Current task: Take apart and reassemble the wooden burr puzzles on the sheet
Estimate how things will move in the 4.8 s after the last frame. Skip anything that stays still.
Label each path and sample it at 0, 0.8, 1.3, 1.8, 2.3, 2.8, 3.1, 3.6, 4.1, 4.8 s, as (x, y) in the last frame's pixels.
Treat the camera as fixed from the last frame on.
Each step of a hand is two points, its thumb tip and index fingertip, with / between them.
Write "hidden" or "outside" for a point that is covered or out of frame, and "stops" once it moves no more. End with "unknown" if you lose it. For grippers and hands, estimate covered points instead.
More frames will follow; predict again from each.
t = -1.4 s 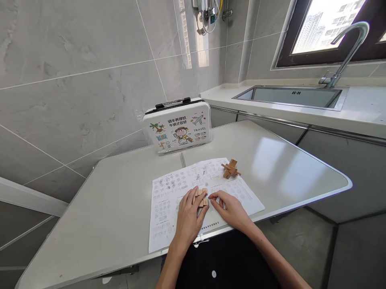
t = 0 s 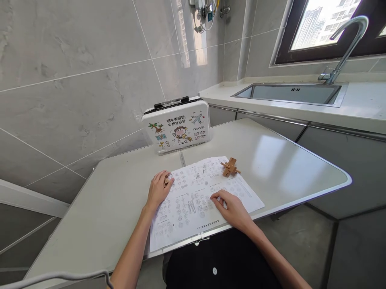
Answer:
brown wooden cross burr puzzle: (230, 168) (230, 168) (234, 167) (226, 170) (224, 179) (223, 182) (223, 182) (222, 183) (223, 184) (225, 186)
left hand: (172, 179)/(171, 174) (219, 177)/(217, 166) (226, 166)/(228, 167) (217, 173)/(220, 170) (221, 179)/(223, 178) (227, 196)/(223, 168) (229, 200)/(226, 172) (229, 198)/(224, 173) (229, 200)/(224, 174) (230, 203)/(226, 178)
right hand: (214, 198)/(212, 201) (214, 199)/(212, 202) (215, 199)/(211, 201) (220, 189)/(219, 191) (231, 182)/(228, 189) (232, 182)/(228, 193) (233, 182)/(229, 191) (231, 182)/(229, 184) (230, 180)/(230, 183) (234, 181)/(233, 182)

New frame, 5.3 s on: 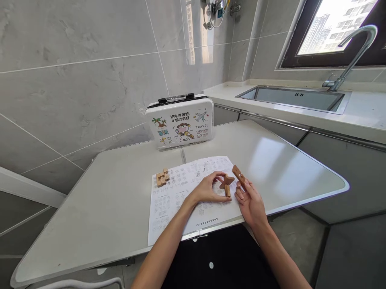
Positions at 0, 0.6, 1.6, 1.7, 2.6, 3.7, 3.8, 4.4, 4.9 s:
brown wooden cross burr puzzle: (227, 185) (217, 173) (224, 177) (224, 176) (225, 181) (220, 179) (202, 173) (211, 174) (218, 177)
brown slotted wooden slat: (239, 175) (226, 177) (232, 181) (233, 181) (231, 184) (228, 191) (228, 191) (229, 191) (226, 189)
left hand: (230, 203)/(228, 176) (213, 170)/(222, 172) (219, 183)/(224, 171) (220, 183)/(224, 169) (224, 180)/(231, 168) (215, 174)/(227, 171) (206, 169)/(221, 170) (213, 166)/(218, 172) (217, 167)/(226, 177)
right hand: (244, 181)/(242, 181) (228, 183)/(225, 183) (225, 184)/(227, 193) (226, 183)/(228, 193) (222, 186)/(226, 196) (220, 187)/(226, 199) (221, 186)/(225, 198) (222, 186)/(222, 197) (218, 188)/(219, 196)

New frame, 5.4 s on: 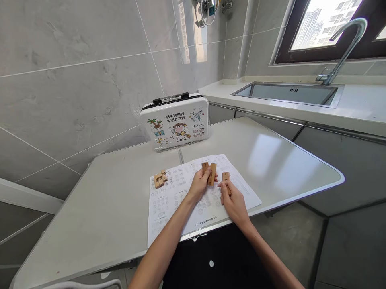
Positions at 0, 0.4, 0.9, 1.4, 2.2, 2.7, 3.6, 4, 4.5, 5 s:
brown wooden cross burr puzzle: (209, 173) (208, 173) (204, 169) (207, 172) (210, 175) (209, 176) (184, 176) (174, 176) (168, 180) (173, 174)
brown slotted wooden slat: (226, 181) (227, 180) (221, 182) (222, 186) (219, 184) (219, 184) hidden hidden hidden hidden
left hand: (212, 166)/(215, 172) (211, 166)/(211, 168) (210, 170)/(204, 164) (211, 173)/(211, 169) (209, 174)/(205, 166) (208, 174)/(204, 167) (213, 178)/(216, 168) (191, 168)/(190, 161) (182, 168)/(181, 162) (214, 178)/(219, 172)
right hand: (222, 184)/(218, 189) (225, 183)/(222, 177) (218, 186)/(217, 181) (217, 189)/(216, 182) (215, 190)/(215, 183) (215, 190)/(216, 183) (220, 191)/(222, 181) (220, 190)/(221, 181) (219, 191)/(219, 183) (220, 192)/(217, 188)

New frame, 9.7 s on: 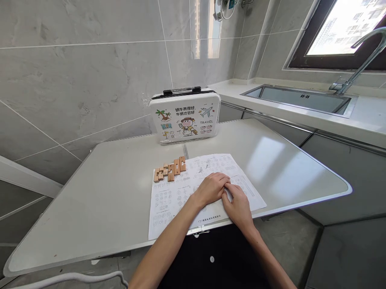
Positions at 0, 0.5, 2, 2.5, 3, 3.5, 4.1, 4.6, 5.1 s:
small light wooden puzzle pieces: (160, 173) (160, 173) (163, 170) (162, 169) (163, 170) (163, 169) (161, 168) (171, 170) (205, 187)
left hand: (223, 185)/(232, 186) (222, 185)/(231, 185) (168, 162)/(168, 162) (170, 170)/(166, 162) (171, 172)/(167, 164) (170, 171)/(166, 163) (169, 168)/(164, 162) (178, 174)/(176, 166) (211, 194)/(213, 179)

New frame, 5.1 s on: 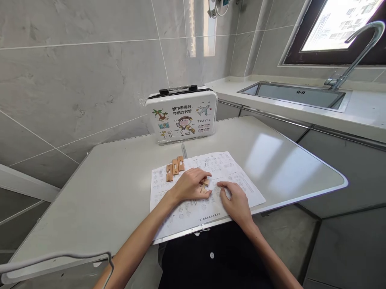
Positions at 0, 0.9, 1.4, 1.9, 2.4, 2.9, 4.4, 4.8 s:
small light wooden puzzle pieces: (204, 185) (208, 191) (206, 187) (208, 185) (208, 183) (210, 186) (216, 191) (216, 194)
left hand: (210, 192)/(212, 177) (211, 207)/(213, 181) (209, 198)/(210, 174) (212, 190)/(208, 169) (214, 191)/(209, 170) (218, 200)/(218, 178) (223, 207)/(222, 180) (222, 206)/(225, 183)
right hand: (223, 189)/(218, 185) (223, 189)/(219, 186) (216, 190)/(216, 191) (210, 197)/(213, 195) (218, 190)/(214, 186) (219, 189)/(218, 185) (225, 185)/(224, 186) (220, 187)/(220, 187)

